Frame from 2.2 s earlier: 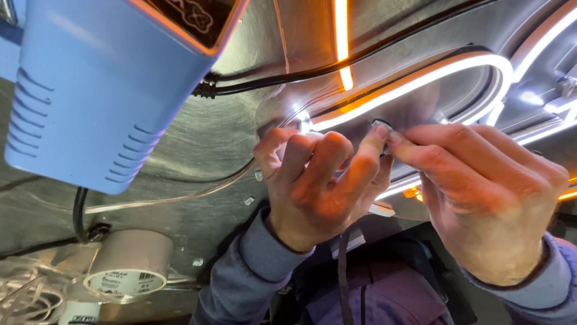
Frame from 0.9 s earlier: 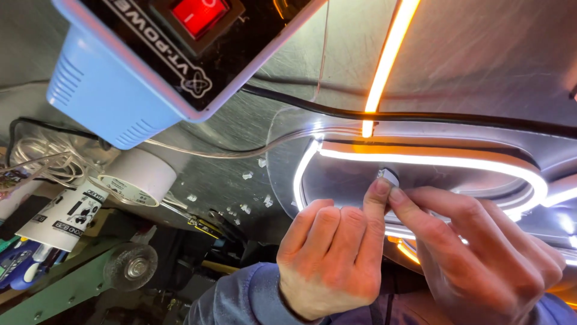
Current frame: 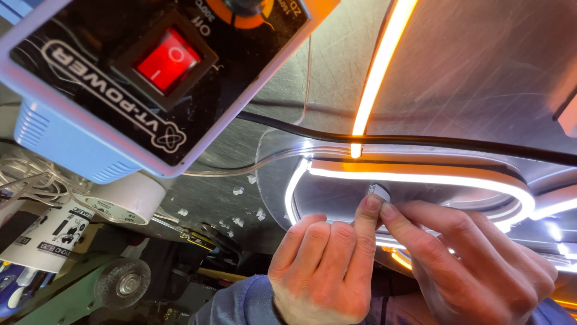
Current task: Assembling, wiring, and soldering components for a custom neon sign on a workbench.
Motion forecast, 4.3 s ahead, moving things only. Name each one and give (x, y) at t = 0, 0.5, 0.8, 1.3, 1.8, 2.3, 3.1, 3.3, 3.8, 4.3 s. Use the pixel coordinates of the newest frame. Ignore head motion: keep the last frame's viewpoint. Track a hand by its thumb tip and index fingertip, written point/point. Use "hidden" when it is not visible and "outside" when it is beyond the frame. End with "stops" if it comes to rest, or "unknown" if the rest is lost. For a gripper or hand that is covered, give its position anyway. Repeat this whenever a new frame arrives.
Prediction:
short curved white neon strip piece: (379, 192) (389, 232) (408, 324) outside outside outside (395, 283) (396, 281) (384, 280) (381, 270)
left hand: (362, 213)/(369, 192) (367, 271)/(375, 226) outside/(399, 307) outside outside outside/(400, 319) (388, 278)/(385, 263) (393, 270)/(387, 266) (390, 285)/(397, 281) (394, 277)/(389, 260)
right hand: (386, 236)/(386, 211) (415, 270)/(408, 263) outside outside outside outside (408, 287)/(411, 270) (410, 278)/(413, 267) (411, 277)/(417, 260) (401, 268)/(402, 252)

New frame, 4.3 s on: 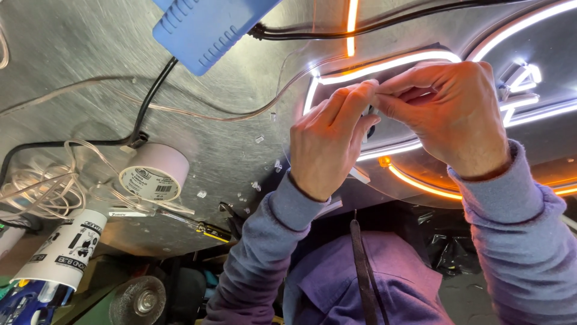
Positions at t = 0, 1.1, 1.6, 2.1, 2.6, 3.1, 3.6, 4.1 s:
short curved white neon strip piece: (370, 107) (373, 104) (379, 100) (378, 96) (374, 95) (382, 94) (378, 97) (378, 101)
left hand: (376, 120)/(374, 84) (369, 90)/(365, 84) (360, 107)/(366, 82) (354, 100)/(366, 77) (355, 98)/(363, 80) (358, 99)/(365, 88) (355, 101)/(360, 92) (357, 105)/(361, 93)
right hand: (380, 102)/(379, 92) (386, 98)/(388, 88) (388, 92)/(388, 82) (380, 92)/(387, 80) (377, 106)/(376, 90) outside outside (440, 89)/(435, 78)

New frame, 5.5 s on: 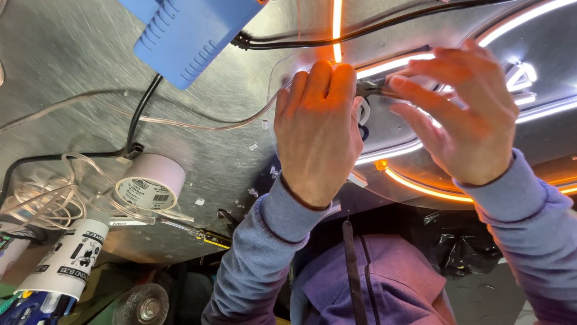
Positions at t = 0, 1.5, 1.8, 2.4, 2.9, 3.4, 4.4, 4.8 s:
short curved white neon strip piece: (364, 111) (365, 113) (364, 113) (359, 111) (356, 113) stops
left hand: (354, 100)/(345, 80) (357, 105)/(348, 88) (356, 105)/(347, 97) (353, 104)/(341, 98) (350, 107)/(341, 101) (345, 131)/(345, 108) (349, 127)/(343, 108) (351, 124)/(346, 106)
right hand: (388, 105)/(395, 87) (407, 94)/(413, 76) (408, 96)/(409, 75) (394, 104)/(394, 96) (374, 116)/(375, 111) (363, 121)/(364, 112) (361, 121)/(364, 111) (370, 120)/(364, 116)

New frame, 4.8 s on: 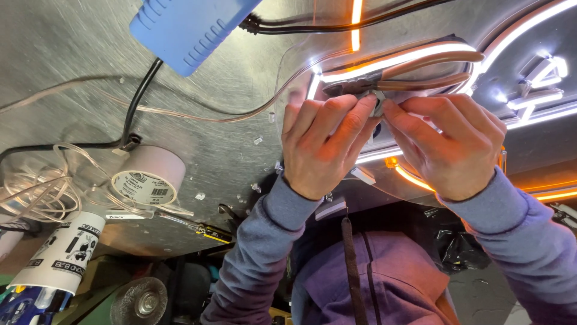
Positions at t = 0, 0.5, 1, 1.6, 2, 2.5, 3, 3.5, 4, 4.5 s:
short curved white neon strip piece: (379, 102) (371, 122) (373, 150) hidden hidden hidden hidden hidden hidden hidden
small clear plastic case with white label: (128, 214) (128, 214) (128, 214) (128, 214) (138, 241) (291, 300) (342, 284) outside (187, 313) (187, 313)
left hand: (374, 113)/(374, 93) (366, 134)/(365, 112) (374, 153)/(373, 139) (363, 161)/(358, 148) (356, 200)/(349, 190) (363, 209)/(359, 205) (359, 247)/(358, 242) (359, 205)/(353, 205) (366, 209)/(364, 207) (363, 214)/(363, 216)
right hand: (393, 109)/(390, 105) (385, 133)/(385, 130) (388, 176)/(388, 167) (214, 290)/(202, 291) (143, 261)/(142, 258) outside/(275, 315) (337, 311)/(338, 304) outside (167, 219)/(170, 230) (191, 271)/(158, 282)

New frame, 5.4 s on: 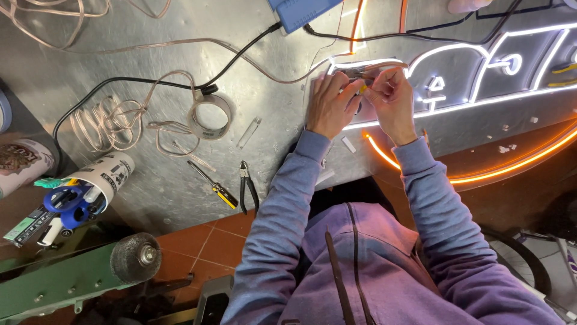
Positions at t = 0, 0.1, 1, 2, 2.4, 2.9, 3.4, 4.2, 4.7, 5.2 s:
right hand: (364, 89)/(377, 83) (365, 89)/(376, 84) (363, 93)/(360, 85) (363, 99)/(364, 99) (361, 101)/(365, 102) (368, 97)/(365, 100) (367, 95)/(367, 90) (366, 98)/(370, 101) (368, 100)/(371, 106) (368, 103)/(371, 108)

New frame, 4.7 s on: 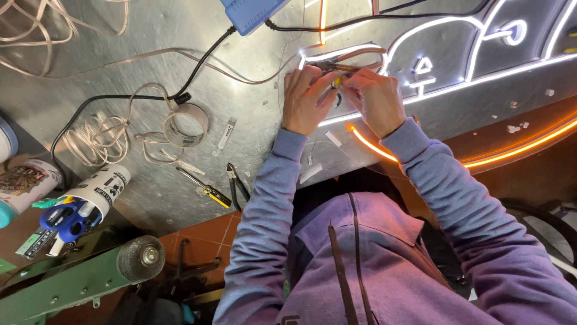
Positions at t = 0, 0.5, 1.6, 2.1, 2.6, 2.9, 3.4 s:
right hand: (344, 85)/(347, 91) (345, 88)/(349, 93) (348, 84)/(354, 78) (338, 82)/(341, 77) (342, 84)/(340, 79) (343, 87)/(339, 83) (350, 80)/(351, 85)

